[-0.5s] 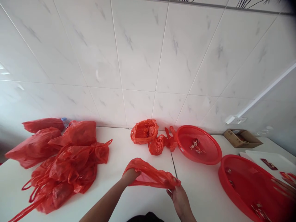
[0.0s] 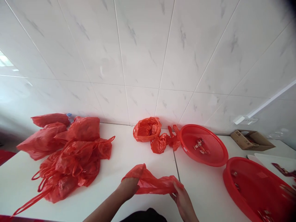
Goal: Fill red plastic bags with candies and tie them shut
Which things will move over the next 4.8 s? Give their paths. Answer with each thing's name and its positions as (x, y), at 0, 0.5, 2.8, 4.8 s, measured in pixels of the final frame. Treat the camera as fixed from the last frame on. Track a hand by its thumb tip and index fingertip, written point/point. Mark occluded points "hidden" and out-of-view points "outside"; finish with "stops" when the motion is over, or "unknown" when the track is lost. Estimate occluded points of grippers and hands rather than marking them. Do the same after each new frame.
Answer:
small red plastic bag: (152, 182) (155, 167) (150, 170) (152, 168)
handful of wrapped candies: (200, 146) (200, 146) hidden (146, 167)
left hand: (140, 185)/(143, 166) (146, 167)/(147, 164) (136, 158)/(134, 154) (139, 163)/(138, 154)
right hand: (174, 180)/(173, 178) (153, 174)/(148, 174) unknown

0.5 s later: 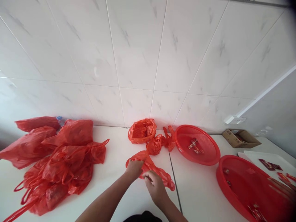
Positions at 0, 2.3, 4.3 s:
small red plastic bag: (150, 169) (145, 173) (147, 170)
handful of wrapped candies: (194, 146) hidden (142, 170)
left hand: (141, 170)/(143, 167) (131, 161)/(128, 157) (134, 166)/(133, 157)

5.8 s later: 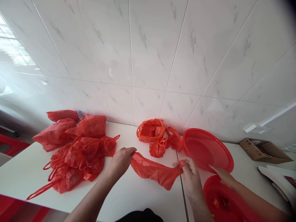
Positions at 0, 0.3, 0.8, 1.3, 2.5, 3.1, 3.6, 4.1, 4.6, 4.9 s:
small red plastic bag: (155, 171) (152, 182) (147, 178) (148, 175) (151, 174) (150, 172) (148, 175) (123, 162) (107, 151) (105, 153)
small red plastic bag: (158, 148) (158, 148) (158, 148) (158, 148) (158, 148) (158, 148) (158, 148) (157, 148) (155, 149) (149, 163)
left hand: (131, 154)/(137, 152) (147, 171)/(149, 171) (149, 169)/(152, 171) (146, 162)/(145, 164) (154, 182)/(154, 173) (147, 171)/(150, 163) (142, 181)/(143, 163) (116, 162)/(120, 157) (103, 167)/(103, 160) (136, 162)/(137, 163)
right hand: (182, 160)/(181, 162) (153, 170)/(152, 164) (152, 154)/(150, 165) (151, 165)/(148, 158) unknown

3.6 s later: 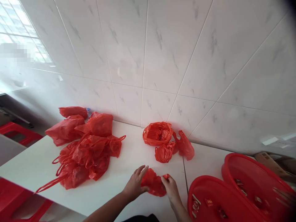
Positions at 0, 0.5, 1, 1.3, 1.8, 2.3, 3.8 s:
small red plastic bag: (154, 183) (129, 165) (113, 152) (112, 154) stops
small red plastic bag: (164, 153) (164, 153) (162, 153) (155, 168) (162, 189) (157, 185) (150, 165)
left hand: (147, 187)/(148, 168) (122, 164)/(126, 159) (108, 167)/(109, 160) (142, 166)/(142, 167) (152, 175)/(148, 170) (154, 181)/(151, 180) (144, 158)/(147, 158)
right hand: (161, 176)/(162, 181) (164, 162)/(164, 156) (163, 164)/(162, 154) (152, 181)/(149, 175) (156, 187)/(153, 181) (155, 197)/(149, 190) (160, 165)/(159, 168)

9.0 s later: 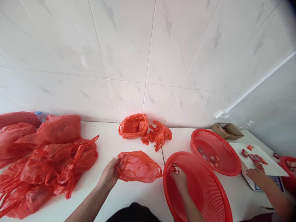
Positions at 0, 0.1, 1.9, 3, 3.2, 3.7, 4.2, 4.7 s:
small red plastic bag: (138, 166) (138, 167) (139, 165) (134, 166) (131, 172) (130, 182) (130, 182) (132, 180)
handful of wrapped candies: (175, 169) (176, 168) (137, 162) (135, 165) (132, 169) hidden hidden hidden
left hand: (120, 157)/(120, 158) (121, 157)/(120, 158) (122, 159)/(121, 160) (104, 154)/(110, 149) (113, 154)/(114, 149) (130, 165)/(130, 161) (124, 166)/(124, 168) (126, 169)/(126, 171)
right hand: (173, 169)/(173, 169) (172, 169)/(173, 167) (177, 162)/(176, 159) (157, 152)/(158, 155) (157, 149)/(153, 154) (130, 156)/(133, 169) (137, 160)/(128, 172) (135, 166)/(130, 165)

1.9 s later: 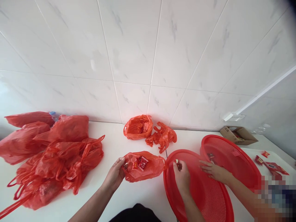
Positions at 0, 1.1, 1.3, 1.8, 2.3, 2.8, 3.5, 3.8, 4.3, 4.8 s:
small red plastic bag: (142, 166) (137, 166) (135, 172) (133, 183) (133, 182) (136, 181) (137, 183) (138, 189) (138, 185) (137, 189)
handful of wrapped candies: (141, 163) (139, 166) (136, 170) hidden hidden hidden hidden hidden hidden hidden
left hand: (126, 159)/(125, 161) (109, 154)/(115, 149) (117, 154)/(119, 149) (134, 166)/(134, 161) (128, 166)/(128, 168) (130, 169)/(130, 172) (125, 200)/(126, 166) (135, 198)/(138, 174) (131, 183)/(134, 179) (125, 185)/(130, 178)
right hand: (182, 165)/(181, 162) (161, 154)/(162, 157) (161, 150)/(157, 156) (134, 157)/(137, 170) (141, 161)/(132, 172) (138, 167)/(134, 165) (140, 188)/(146, 163) (138, 176)/(136, 178) (135, 181)/(135, 173) (146, 172)/(145, 179)

